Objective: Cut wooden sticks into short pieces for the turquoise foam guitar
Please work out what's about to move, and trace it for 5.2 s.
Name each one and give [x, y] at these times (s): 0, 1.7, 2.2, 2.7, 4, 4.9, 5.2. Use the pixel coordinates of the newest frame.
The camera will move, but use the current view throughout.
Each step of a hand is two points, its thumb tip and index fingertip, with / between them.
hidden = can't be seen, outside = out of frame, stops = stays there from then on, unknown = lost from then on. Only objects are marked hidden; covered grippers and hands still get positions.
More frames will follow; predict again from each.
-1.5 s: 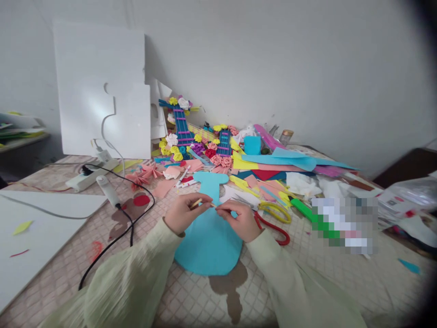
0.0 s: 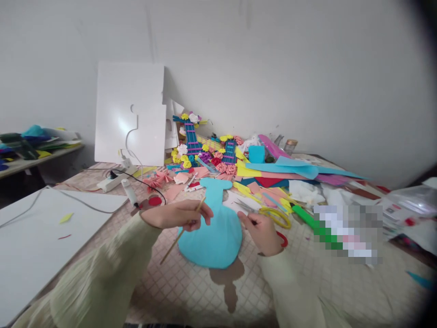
red and yellow scissors: [272, 219] hidden [242, 193] [243, 193] [236, 198] [235, 203] [235, 203]
long wooden stick: [183, 230] [219, 178] [211, 164] [209, 168] [214, 175] [183, 189] [180, 190]
left hand: [204, 218]/[211, 221] [223, 178]/[227, 175] [211, 167]/[214, 162] [212, 170]/[215, 170] [226, 176]/[228, 177] [222, 181]/[222, 184] [221, 182]/[218, 187]

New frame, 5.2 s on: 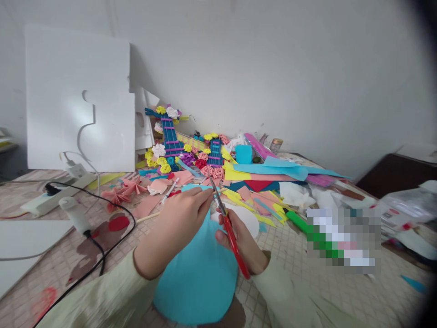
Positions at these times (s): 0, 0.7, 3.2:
left hand: [210, 200]/[206, 205] [206, 201]/[208, 205] [210, 199]/[215, 195]

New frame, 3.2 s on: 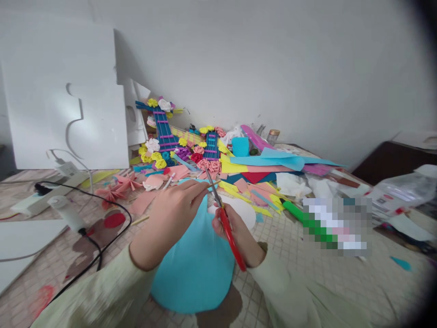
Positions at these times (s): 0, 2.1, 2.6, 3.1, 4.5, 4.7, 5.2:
red and yellow scissors: [226, 221] hidden hidden [237, 217] [233, 220] [232, 219] [232, 223]
long wooden stick: [142, 220] [154, 268] [141, 261] [141, 204] [159, 210] stops
left hand: [204, 192]/[209, 188] [196, 312]/[192, 323] [201, 291]/[195, 299] [204, 180]/[202, 182] [217, 192]/[216, 191] stops

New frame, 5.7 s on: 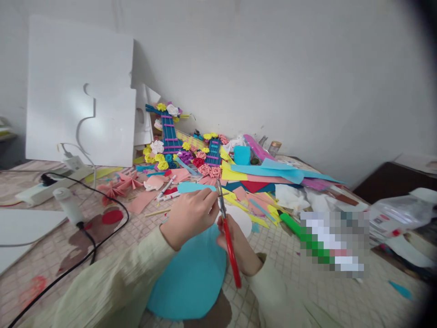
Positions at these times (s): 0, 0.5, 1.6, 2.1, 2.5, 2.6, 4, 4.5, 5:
long wooden stick: [161, 212] [157, 217] [158, 217] [159, 217] [158, 216] [157, 216] [213, 198] [150, 223] [151, 224]
left hand: [215, 200]/[216, 201] [213, 201]/[214, 198] [213, 204]/[218, 201] [212, 207]/[214, 209] [213, 205]/[216, 206] [214, 204]/[217, 204] [220, 204]/[220, 190] [216, 203]/[217, 199] [210, 204]/[212, 202]

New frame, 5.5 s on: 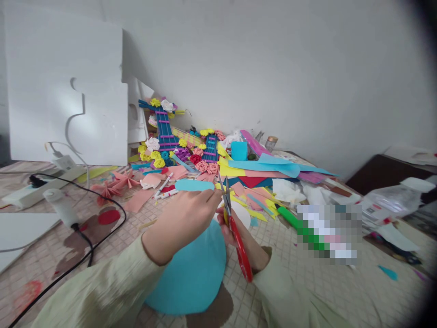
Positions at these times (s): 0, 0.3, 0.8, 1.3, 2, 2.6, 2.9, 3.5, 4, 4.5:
long wooden stick: [150, 224] [153, 220] [152, 216] [156, 214] [153, 212] [155, 213] [153, 213] [155, 214] [152, 214] [219, 211]
left hand: [208, 205]/[212, 205] [210, 204]/[215, 203] [209, 202]/[217, 198] [210, 204]/[219, 201] [207, 200]/[218, 197] [209, 204]/[215, 203] [207, 201]/[215, 199] [211, 204]/[213, 206] [214, 205]/[217, 208] [240, 232]/[234, 206]
right hand: [220, 226]/[217, 214] [216, 229]/[217, 216] [221, 234]/[227, 226] [216, 237]/[222, 223] [221, 238]/[226, 227] unknown

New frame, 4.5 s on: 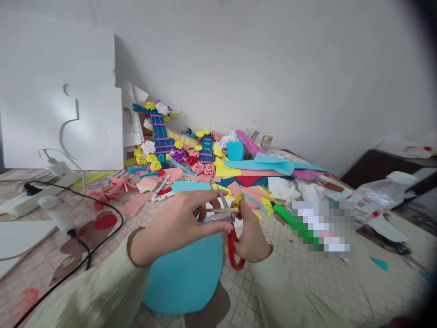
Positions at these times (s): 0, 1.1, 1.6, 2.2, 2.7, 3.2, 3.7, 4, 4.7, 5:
red and yellow scissors: [233, 230] hidden [241, 213] [237, 219] [230, 226] [230, 226] [230, 226] [230, 227] [230, 228] [230, 230]
long wooden stick: [212, 210] [203, 189] [202, 184] [207, 183] [209, 194] [213, 197] [214, 197] [214, 197] [216, 197] [218, 198]
left hand: [231, 230]/[226, 205] [205, 196]/[210, 201] [203, 191]/[204, 194] [206, 189]/[200, 207] [210, 196]/[205, 209] [212, 200]/[205, 212] [212, 201]/[208, 212] [209, 203]/[207, 213] [202, 208]/[214, 205] [202, 208]/[211, 210]

